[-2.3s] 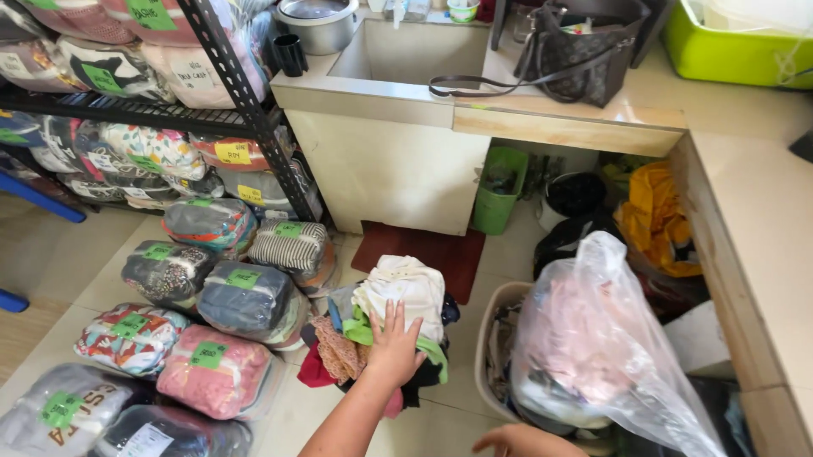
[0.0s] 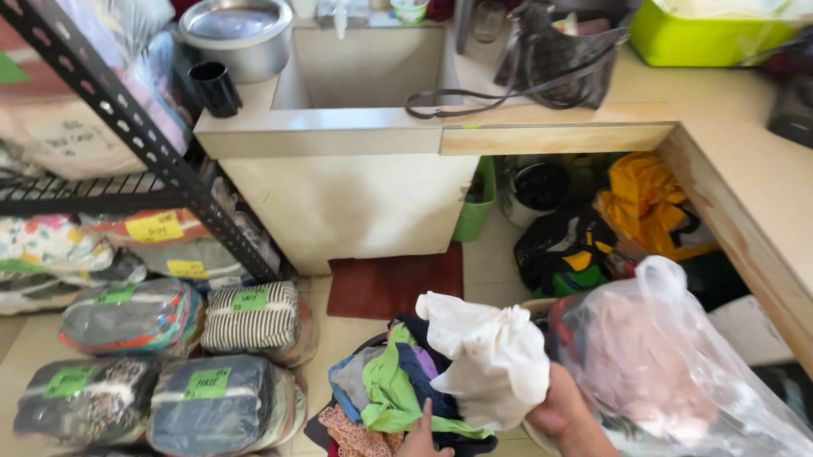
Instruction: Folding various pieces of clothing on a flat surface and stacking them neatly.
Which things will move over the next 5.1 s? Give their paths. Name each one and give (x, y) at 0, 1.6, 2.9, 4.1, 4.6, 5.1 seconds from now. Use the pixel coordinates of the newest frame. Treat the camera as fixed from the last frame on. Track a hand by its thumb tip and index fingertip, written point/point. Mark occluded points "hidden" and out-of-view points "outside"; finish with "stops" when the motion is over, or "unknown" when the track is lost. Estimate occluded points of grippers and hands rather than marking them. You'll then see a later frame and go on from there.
left hand: (450, 453)/(428, 399) outside outside outside outside outside

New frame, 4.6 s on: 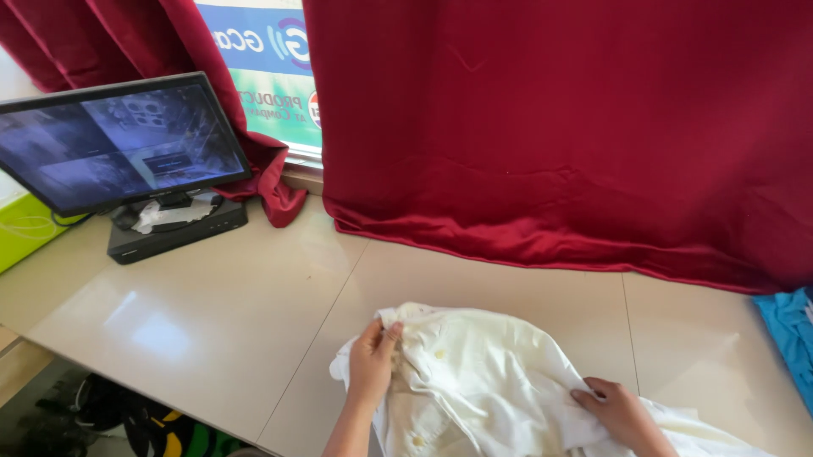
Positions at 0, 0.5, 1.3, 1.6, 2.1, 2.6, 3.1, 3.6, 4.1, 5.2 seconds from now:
white trousers: (489, 387) (588, 393) (591, 335) (589, 347) (589, 375) (593, 384) (600, 398) (605, 383) (575, 370) (584, 341)
left hand: (397, 326)/(400, 329) (420, 282)/(417, 272) (480, 338)/(460, 304) (468, 339)/(437, 306) (469, 341)/(466, 329) (405, 326)/(392, 331) (448, 332)/(449, 337) (441, 335)/(433, 354) (434, 303)/(428, 284) (440, 320)/(428, 294)
right hand: (581, 391)/(587, 387) outside (593, 386)/(621, 368) (580, 405)/(600, 385) (590, 416)/(601, 408) (795, 435)/(805, 430) outside/(580, 431) (692, 450)/(658, 423) (578, 325)/(586, 294) (694, 419)/(683, 402)

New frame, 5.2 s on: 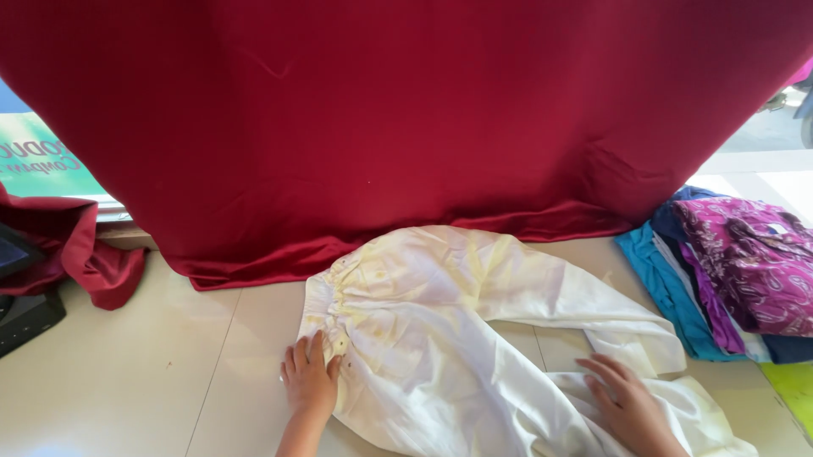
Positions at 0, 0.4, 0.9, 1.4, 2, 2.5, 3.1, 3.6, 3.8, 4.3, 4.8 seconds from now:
white trousers: (483, 336) (491, 352) (505, 358) (485, 355) (459, 353) (472, 352) (502, 347) (493, 372) (497, 369) (481, 343) (465, 326)
left hand: (337, 360)/(316, 335) (419, 399)/(402, 361) (412, 399)/(375, 355) (397, 391)/(363, 350) (381, 390)/(345, 353) (477, 447)/(473, 411) (499, 403)/(502, 380) (467, 425)/(476, 399) (405, 382)/(379, 340) (356, 404)/(342, 374) (302, 349)/(293, 345)
right hand: (589, 383)/(578, 367) (566, 456)/(570, 413) (663, 329)/(669, 314) (624, 453)/(635, 434) (734, 414)/(731, 409) (652, 412)/(672, 399) outside (681, 410)/(686, 380) (613, 398)/(619, 362) (615, 339)/(618, 345) (416, 279)/(410, 255)

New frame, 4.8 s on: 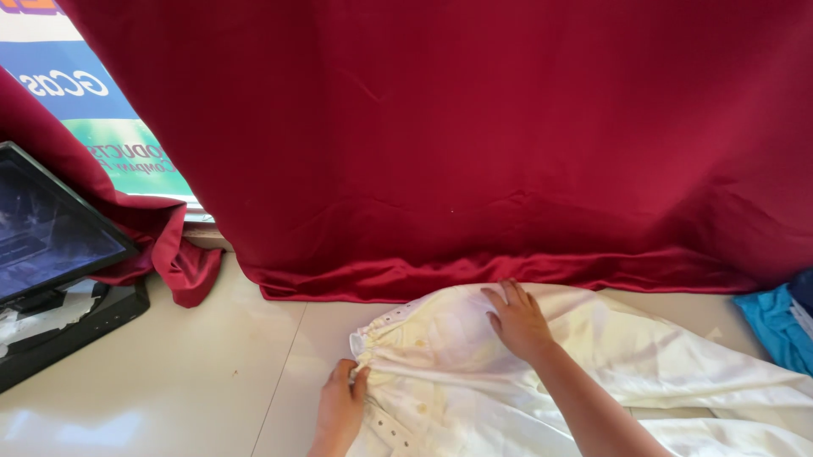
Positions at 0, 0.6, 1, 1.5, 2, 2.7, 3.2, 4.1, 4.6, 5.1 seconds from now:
white trousers: (546, 381) (528, 378) (572, 435) outside outside outside outside outside outside outside
left hand: (367, 376)/(357, 370) (441, 423)/(432, 418) (445, 449)/(441, 414) (372, 432)/(366, 430) (399, 445)/(402, 428) outside/(421, 394) outside outside outside outside
right hand: (491, 317)/(487, 289) (504, 302)/(505, 289) outside outside (597, 391)/(619, 417) outside outside outside outside outside

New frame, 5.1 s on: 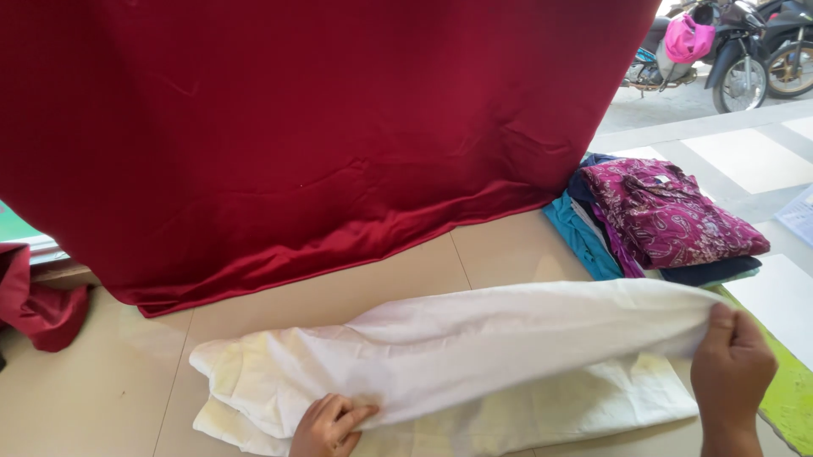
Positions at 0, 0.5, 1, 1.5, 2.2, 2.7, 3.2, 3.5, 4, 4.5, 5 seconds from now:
white trousers: (445, 362) (443, 380) (442, 361) (445, 360) (439, 365) (436, 366) (417, 363) (414, 369) (412, 381) (404, 381) (447, 358)
left hand: (354, 431)/(372, 409) (377, 408)/(381, 403) (437, 397)/(439, 383) (444, 371)/(433, 350) (443, 437)/(450, 431) (255, 375)/(247, 360) (224, 354)/(216, 368) (210, 360)/(213, 347) (198, 426)/(189, 408) (316, 384)/(311, 348) (401, 389)/(377, 338)
right hand: (717, 309)/(707, 325) (645, 351)/(639, 355) (595, 324)/(607, 322) (581, 290)/(583, 297) (694, 394)/(682, 400) (497, 355)/(504, 317) (463, 367)/(457, 338) (431, 403)/(418, 388) (442, 428)/(425, 418) (438, 375)/(441, 338) (546, 357)/(568, 333)

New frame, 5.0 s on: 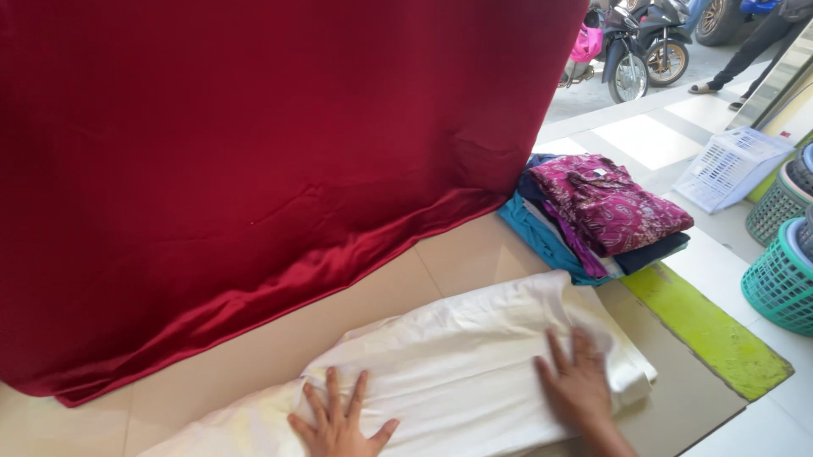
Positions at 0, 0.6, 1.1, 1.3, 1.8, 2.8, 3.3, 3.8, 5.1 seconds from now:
white trousers: (438, 381) (442, 366) (433, 375) (421, 382) (407, 392) (410, 381) (417, 375) (420, 418) (426, 419)
left hand: (396, 422)/(363, 376) (402, 413)/(369, 367) (411, 419)/(386, 371) (394, 417)/(372, 369) (412, 410)/(400, 365) (369, 333)/(367, 311) (377, 343)/(387, 329) (377, 430)/(390, 410) (402, 411)/(394, 380)
right hand: (533, 361)/(547, 333) (565, 297)/(567, 293) (584, 305)/(588, 292) (591, 317)/(599, 295) (561, 369)/(565, 336) (557, 305)/(532, 281) (558, 318)/(543, 305) (608, 386)/(587, 371) (634, 337)/(626, 306)

